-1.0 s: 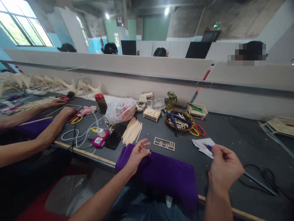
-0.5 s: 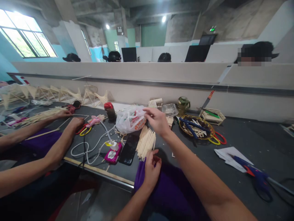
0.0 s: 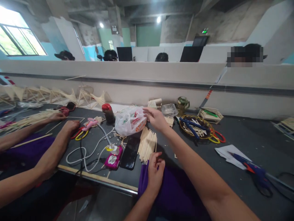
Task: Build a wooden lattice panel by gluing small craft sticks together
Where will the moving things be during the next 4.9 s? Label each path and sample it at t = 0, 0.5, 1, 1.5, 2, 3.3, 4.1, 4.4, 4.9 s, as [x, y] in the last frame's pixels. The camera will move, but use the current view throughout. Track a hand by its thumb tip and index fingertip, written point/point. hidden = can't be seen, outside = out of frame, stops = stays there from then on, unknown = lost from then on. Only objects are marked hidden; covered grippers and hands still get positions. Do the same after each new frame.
left hand: [162, 160]/[161, 154] [158, 176]/[157, 173] [162, 164]/[156, 146] [177, 143]/[180, 135] [177, 151]/[184, 151] [174, 142]/[175, 137] [173, 140]/[173, 136] stops
right hand: [146, 116]/[140, 111] [177, 185]/[166, 179] [212, 152]/[208, 148] [215, 151]/[215, 142] [203, 156]/[193, 153] [205, 149]/[201, 147] stops

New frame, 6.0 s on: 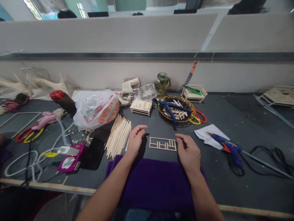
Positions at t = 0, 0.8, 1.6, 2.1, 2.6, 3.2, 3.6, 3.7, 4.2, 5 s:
blue-handled cutting pliers: [170, 107] [170, 107] [170, 107] [170, 107] [170, 107] [170, 107] [170, 107] [170, 107] [170, 105] [176, 101]
left hand: [144, 131]/[147, 128] [145, 137]/[151, 135] [142, 129]/[145, 127] [130, 123]/[127, 118] [135, 124]/[130, 116] [140, 128]/[136, 118] [141, 130]/[140, 120] stops
right hand: [179, 139]/[176, 136] [180, 141]/[175, 137] [182, 140]/[176, 136] [186, 137]/[190, 127] [185, 137]/[186, 129] [187, 136]/[191, 128] [191, 115]/[190, 117] [183, 114]/[183, 117] [175, 112]/[175, 112] [183, 109]/[183, 108]

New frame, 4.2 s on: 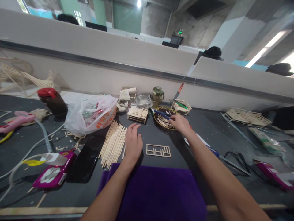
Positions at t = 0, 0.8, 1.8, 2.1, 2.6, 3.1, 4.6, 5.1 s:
blue-handled cutting pliers: [164, 115] [169, 112] stops
left hand: [138, 135]/[141, 126] [140, 135]/[142, 127] [143, 136]/[146, 130] [144, 136]/[147, 130] [144, 136]/[146, 130] [142, 135]/[144, 130] [145, 145]/[147, 147] [145, 146]/[147, 146]
right hand: [170, 121]/[169, 121] [176, 119]/[175, 118] [164, 121]/[165, 122] [166, 119]/[164, 120] [167, 120]/[166, 121] [163, 120]/[163, 122] [154, 145]/[150, 147] [154, 145]/[149, 147]

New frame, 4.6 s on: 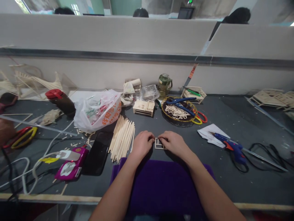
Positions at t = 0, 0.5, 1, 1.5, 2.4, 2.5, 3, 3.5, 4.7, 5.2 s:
right hand: [162, 138]/[158, 141] [163, 139]/[157, 141] [163, 138]/[159, 139] [159, 141]/[158, 144] [161, 134]/[158, 135] [160, 135]/[158, 137] [159, 137]/[157, 139] stops

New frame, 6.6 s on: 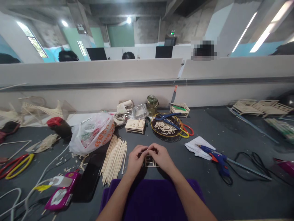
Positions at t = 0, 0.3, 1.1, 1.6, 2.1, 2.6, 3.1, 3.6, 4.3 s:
short wooden stick piece: [147, 151] [148, 149] [139, 142] [142, 147] [145, 151] [146, 154] [143, 151] [144, 153] [145, 153]
short wooden stick piece: hidden hidden hidden [147, 147] [147, 150] [147, 154] [148, 158] stops
left hand: [148, 151]/[149, 149] [148, 150]/[149, 149] [140, 144]/[140, 143] [143, 147]/[143, 144] [147, 150]/[145, 147] [148, 152]/[146, 150] [143, 154]/[145, 150] [143, 155]/[146, 152] [143, 156]/[147, 153]
right hand: [150, 151]/[149, 152] [153, 145]/[152, 145] [165, 131]/[165, 133] [147, 145]/[147, 145] [146, 149]/[146, 149] [146, 152]/[146, 152] [148, 156]/[149, 158] [150, 157]/[149, 159] [151, 157]/[149, 160]

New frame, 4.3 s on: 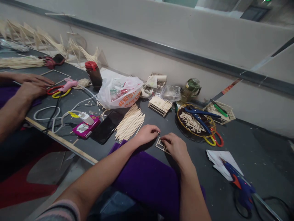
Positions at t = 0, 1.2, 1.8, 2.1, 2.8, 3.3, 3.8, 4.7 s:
right hand: [163, 140]/[160, 141] [163, 138]/[165, 144] [162, 139]/[164, 144] [162, 139]/[164, 145] [165, 138]/[166, 145] [162, 141]/[159, 142] [162, 141]/[160, 141] [163, 140]/[161, 140]

